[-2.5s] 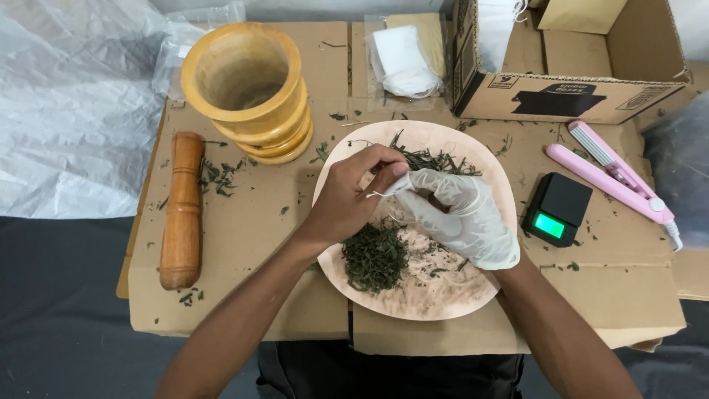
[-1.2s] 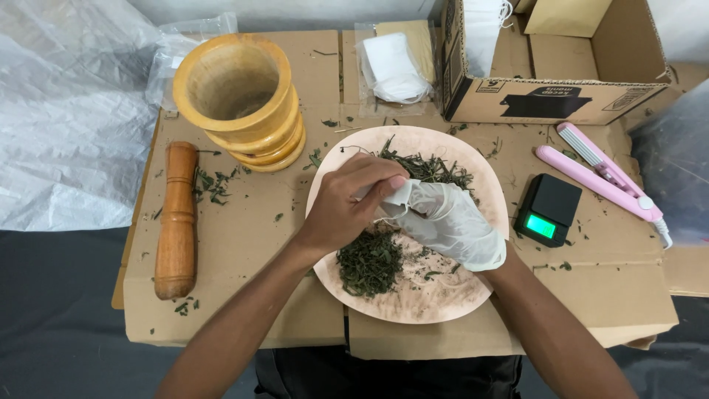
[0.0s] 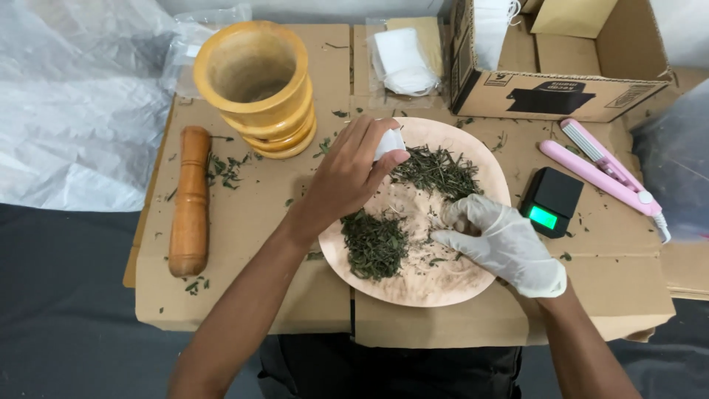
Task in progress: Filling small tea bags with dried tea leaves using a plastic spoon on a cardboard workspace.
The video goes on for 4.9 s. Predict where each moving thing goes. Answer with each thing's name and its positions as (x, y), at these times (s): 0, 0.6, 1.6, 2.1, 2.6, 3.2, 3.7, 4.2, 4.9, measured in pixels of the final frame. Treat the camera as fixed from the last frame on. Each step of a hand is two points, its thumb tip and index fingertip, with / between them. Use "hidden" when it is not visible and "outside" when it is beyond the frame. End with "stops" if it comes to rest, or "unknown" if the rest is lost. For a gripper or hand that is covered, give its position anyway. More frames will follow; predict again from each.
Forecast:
small white tea bag: (389, 143) (339, 168) (338, 173) stops
clear plastic spoon: (436, 225) (414, 170) (438, 193) (432, 189) (431, 171) (444, 186) (442, 194) (436, 186) (420, 217)
left hand: (407, 160)/(401, 127) (355, 180)/(348, 149) (351, 185)/(348, 151) (348, 186)/(347, 152) (350, 188)/(347, 153) (346, 186)/(346, 159) (345, 187)/(344, 161) (345, 187)/(344, 162) (348, 186)/(348, 153)
right hand: (442, 240)/(452, 225) (433, 196)/(423, 180) (452, 192)/(448, 180) (446, 189)/(443, 179) (454, 169)/(449, 162) (465, 183)/(456, 175) (463, 195)/(452, 184) (462, 190)/(450, 176) (435, 192)/(433, 197)

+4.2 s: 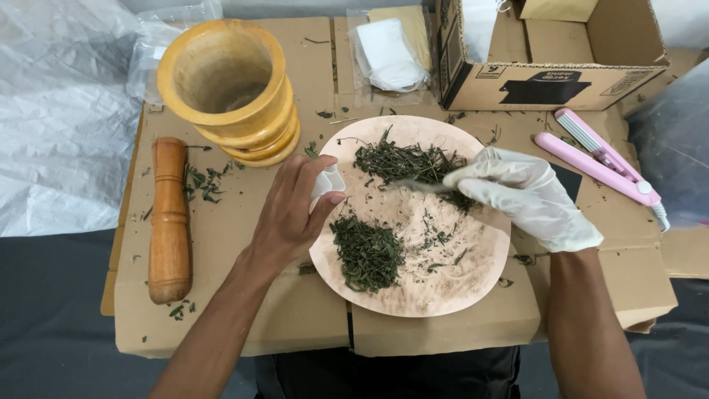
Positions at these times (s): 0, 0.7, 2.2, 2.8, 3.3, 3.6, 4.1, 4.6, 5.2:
clear plastic spoon: (434, 187) (419, 221) (382, 164) (363, 190) (434, 190) (414, 214) (417, 212) (431, 178) (409, 168)
left hand: (338, 195)/(335, 167) (341, 194)/(339, 157) (360, 215)/(344, 162) (346, 206)/(342, 157) (341, 204)/(337, 152) (356, 212)/(335, 146) (355, 211)/(336, 149) (347, 210)/(339, 159) (360, 216)/(341, 155)
right hand: (462, 191)/(449, 177) (434, 194)/(431, 199) (390, 139)/(381, 145) (374, 187)/(372, 179) (455, 174)/(438, 174) (421, 195)/(414, 195) (435, 176)/(429, 186) (474, 148)/(454, 158) (449, 137)/(433, 147)

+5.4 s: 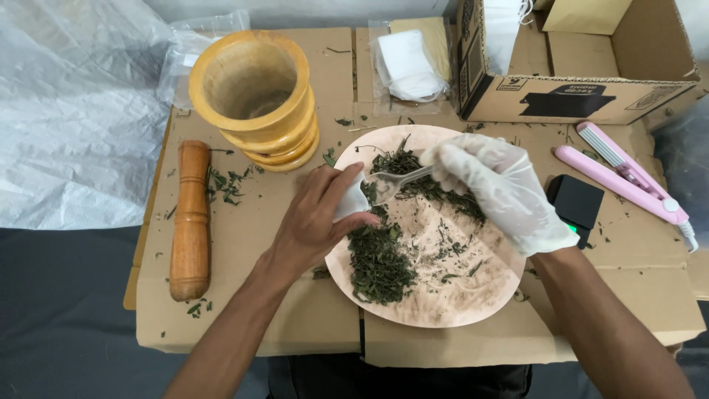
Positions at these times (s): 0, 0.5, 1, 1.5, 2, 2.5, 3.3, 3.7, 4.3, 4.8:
clear plastic spoon: (412, 175) (364, 189) (424, 172) (419, 188) (421, 187) (439, 174) (391, 187) (382, 196) (438, 196) (443, 209)
left hand: (377, 223)/(361, 165) (374, 220)/(358, 164) (367, 211)/(355, 162) (370, 214)/(354, 159) (373, 215)/(354, 158) (371, 215)/(354, 159) (384, 223)/(366, 169) (379, 218)/(363, 162) (370, 207)/(357, 161) (369, 206)/(357, 160)
right hand: (438, 150)/(425, 161) (369, 171)/(364, 179) (458, 141)/(440, 160) (444, 162)/(427, 175) (447, 156)/(431, 168) (479, 134)/(458, 151) (410, 168)/(399, 175) (400, 209)/(392, 196) (457, 173)/(442, 181) (458, 175)/(451, 190)

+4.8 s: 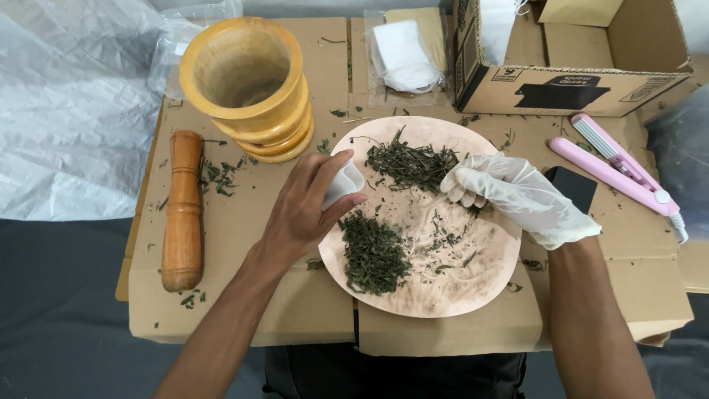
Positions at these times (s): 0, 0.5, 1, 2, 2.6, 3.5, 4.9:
clear plastic spoon: (436, 202) (422, 221) (424, 214) (428, 171) (378, 172) (366, 167) (415, 212)
left hand: (362, 198)/(350, 153) (361, 198)/(351, 152) (363, 199)/(351, 152) (372, 211)/(355, 159) (371, 206)/(355, 156) (365, 209)/(347, 163) (363, 199)/(349, 155)
right hand: (452, 168)/(445, 183) (434, 186)/(434, 209) (442, 170)/(440, 194) (478, 140)/(457, 157) (385, 145)/(378, 163) (390, 146)/(374, 163) (408, 176)/(403, 187)

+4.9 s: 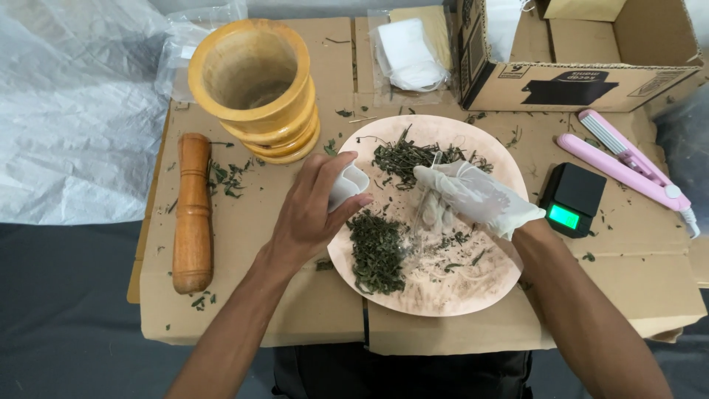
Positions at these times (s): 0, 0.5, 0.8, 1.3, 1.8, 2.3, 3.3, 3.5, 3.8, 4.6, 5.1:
clear plastic spoon: (420, 211) (419, 210) (419, 211) (443, 160) (393, 171) (423, 155) (421, 230) (403, 239) (431, 228) (427, 220) (425, 218)
left hand: (368, 198)/(354, 155) (369, 201)/(356, 156) (370, 201)/(355, 153) (379, 210)/(364, 161) (380, 211)/(361, 162) (364, 190)/(355, 160) stops
right hand: (413, 174)/(407, 186) (426, 161)/(411, 174) (438, 150)/(422, 169) (483, 110)/(453, 140) (426, 159)/(401, 165) (488, 127)/(452, 145) (436, 182)/(424, 197) (426, 198)/(407, 217) (441, 165)/(435, 188) (425, 177)/(419, 189) (429, 178)/(424, 216)

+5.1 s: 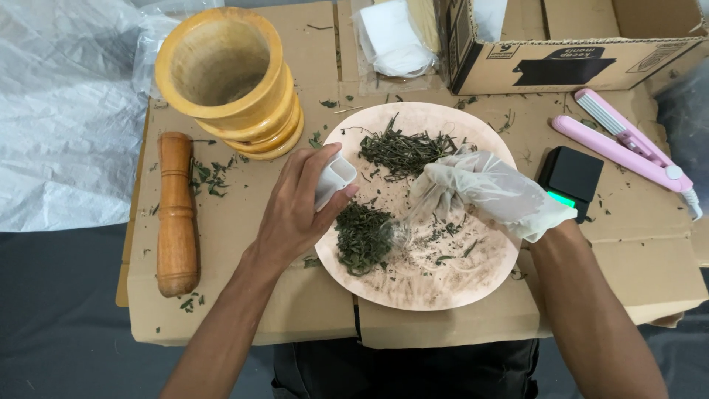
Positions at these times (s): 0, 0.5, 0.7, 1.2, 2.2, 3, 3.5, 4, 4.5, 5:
clear plastic spoon: (414, 212) (414, 210) (414, 206) (427, 150) (435, 182) (416, 222) (415, 227) (428, 224) (456, 216) (427, 232)
right hand: (417, 170)/(414, 210) (435, 151)/(429, 181) (445, 140)/(434, 165) (471, 105)/(445, 128) (461, 144)/(442, 153) (436, 181)/(434, 207) (422, 192)/(418, 220) (453, 195)/(443, 212) (462, 182)/(458, 206) (432, 187)/(431, 205)

